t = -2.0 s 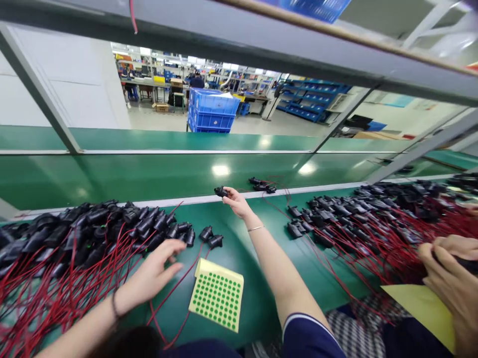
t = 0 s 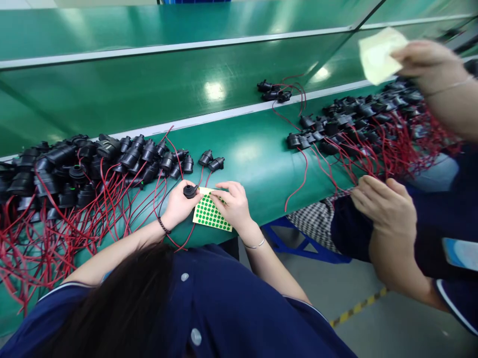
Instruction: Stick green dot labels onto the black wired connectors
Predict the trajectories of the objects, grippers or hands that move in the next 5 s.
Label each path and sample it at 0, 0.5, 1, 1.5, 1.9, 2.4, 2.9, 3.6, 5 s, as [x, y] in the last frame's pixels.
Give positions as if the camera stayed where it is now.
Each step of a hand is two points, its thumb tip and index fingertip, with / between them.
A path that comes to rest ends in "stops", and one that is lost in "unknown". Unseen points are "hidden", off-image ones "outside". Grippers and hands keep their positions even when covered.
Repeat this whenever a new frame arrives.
left hand: [202, 195]/[195, 192] [202, 195]/[195, 191] [202, 195]/[198, 194] [202, 193]/[192, 189] [195, 194]/[194, 186] [192, 198]/[198, 190] [191, 199]/[198, 190] [192, 200]/[193, 189] [192, 195]/[194, 188]
right hand: [212, 195]/[209, 195] [214, 194]/[213, 196] [208, 195]/[206, 196] [205, 194]/[206, 196] [204, 196]/[206, 199] [199, 199]/[203, 201] [198, 199]/[203, 199] [193, 199]/[197, 192] [200, 198]/[194, 197]

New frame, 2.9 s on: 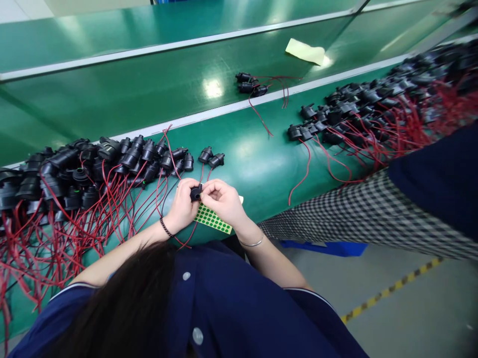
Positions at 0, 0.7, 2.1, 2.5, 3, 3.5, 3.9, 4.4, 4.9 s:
black connector with red wire: [196, 193] [192, 193] [192, 192] [191, 192] [189, 190] [189, 190] [190, 192] [152, 166] hidden
left hand: [193, 197]/[199, 187] [193, 198]/[194, 187] [193, 193]/[195, 185] [193, 193]/[194, 185] [194, 191]/[192, 184] [193, 191]/[192, 183] [191, 193]/[194, 185] [175, 175]/[159, 160] unknown
right hand: [199, 196]/[204, 196] [194, 196]/[198, 189] [200, 195]/[195, 195] [200, 193]/[193, 194] [199, 195]/[190, 189] [199, 193]/[195, 191] [199, 192]/[194, 195] [233, 173]/[229, 172] [243, 172]/[239, 173]

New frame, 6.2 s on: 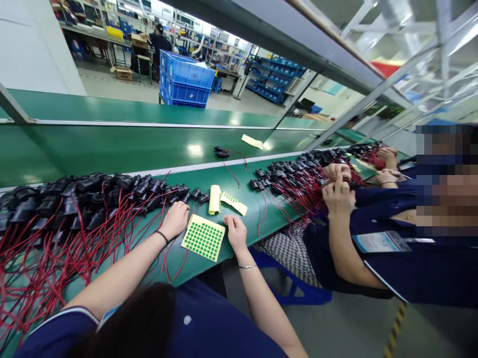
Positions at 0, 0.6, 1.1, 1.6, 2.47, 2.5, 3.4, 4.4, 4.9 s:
curled yellow sheet of green dot labels: [214, 200] [214, 200] [212, 198] [210, 191] [207, 179] [206, 179] [206, 180] [232, 183] [233, 199]
left hand: [186, 211]/[190, 212] [188, 210]/[190, 211] [188, 211]/[192, 212] [191, 210]/[195, 201] [207, 188]/[203, 186] [207, 188]/[202, 186] [203, 193]/[195, 183] [202, 201]/[203, 196] [201, 202]/[204, 197]
right hand: [229, 216]/[224, 219] [234, 211]/[230, 216] [220, 205]/[219, 200] [223, 190]/[224, 191] [207, 194]/[207, 187] [206, 193]/[206, 187] [207, 190]/[203, 188] [226, 189]/[233, 179] [219, 154]/[221, 149]

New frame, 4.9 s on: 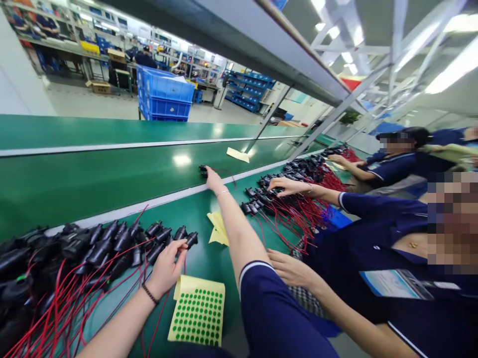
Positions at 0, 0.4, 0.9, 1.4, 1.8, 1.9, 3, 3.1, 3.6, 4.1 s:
black connector with red wire: [204, 172] [205, 168] [196, 176] [170, 240] [160, 242] [153, 248] [163, 249] [163, 247] stops
left hand: [181, 252]/[184, 243] [183, 253]/[183, 243] [180, 251]/[175, 237] [172, 242]/[158, 219] [170, 237]/[164, 232] [168, 236]/[162, 236] [174, 245]/[169, 239] [173, 244]/[169, 233] [166, 247]/[169, 235] [165, 248]/[168, 236]
right hand: [200, 177]/[202, 171] [196, 175]/[199, 171] [190, 180]/[191, 170] [167, 240]/[156, 213] [181, 235]/[182, 221] [181, 237]/[181, 231] [180, 242]/[180, 245] [180, 241]/[181, 244] [170, 247]/[173, 249] [171, 247]/[171, 249]

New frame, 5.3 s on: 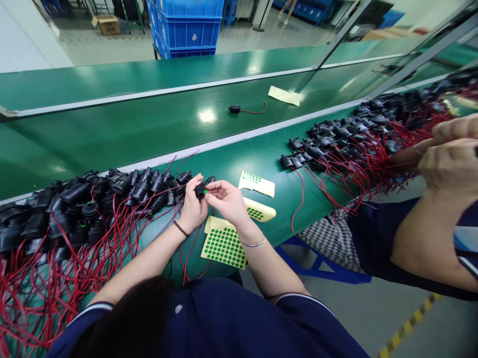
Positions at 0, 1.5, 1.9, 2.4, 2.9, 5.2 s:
black connector with red wire: [200, 190] [195, 190] [195, 190] [199, 192] [216, 170] [183, 178]
black connector with red wire: [235, 109] [235, 109] [235, 109] [235, 109] [235, 109] [228, 121]
left hand: [202, 194]/[201, 183] [202, 191]/[196, 184] [201, 191]/[195, 185] [199, 193]/[199, 187] [204, 183]/[203, 156] [203, 226]/[209, 223]
right hand: [204, 196]/[206, 188] [205, 195]/[198, 192] [204, 195]/[199, 193] [206, 194]/[203, 197] [224, 174]/[228, 159] [224, 114]/[228, 116]

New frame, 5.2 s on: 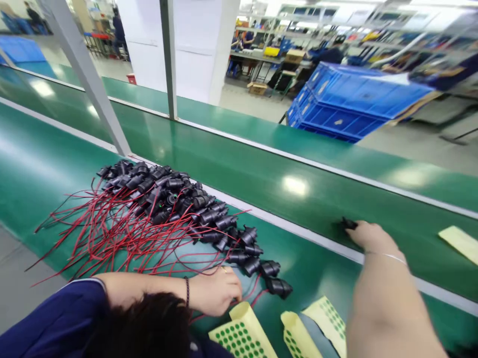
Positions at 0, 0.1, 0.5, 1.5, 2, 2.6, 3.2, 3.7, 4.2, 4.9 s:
black connector with red wire: [349, 226] [359, 234] [298, 239] [258, 287] [276, 293] [273, 290] [265, 276] stops
curled yellow sheet of green dot labels: [299, 336] [299, 336] [299, 336] outside [305, 351] [294, 333] [287, 323] stops
left hand: [231, 300]/[240, 304] [233, 302]/[241, 305] [258, 285]/[265, 264] [276, 308]/[278, 302] [289, 315]/[289, 308] [282, 305]/[284, 298] [265, 281]/[280, 279] [263, 282]/[279, 280] stops
right hand: [347, 213]/[352, 220] [345, 219]/[353, 227] [295, 246]/[302, 234] outside/[320, 356] [310, 349]/[311, 337] [306, 329]/[299, 332] [282, 294]/[280, 298] [279, 293]/[279, 297] [275, 291]/[283, 292] [270, 290]/[280, 289]

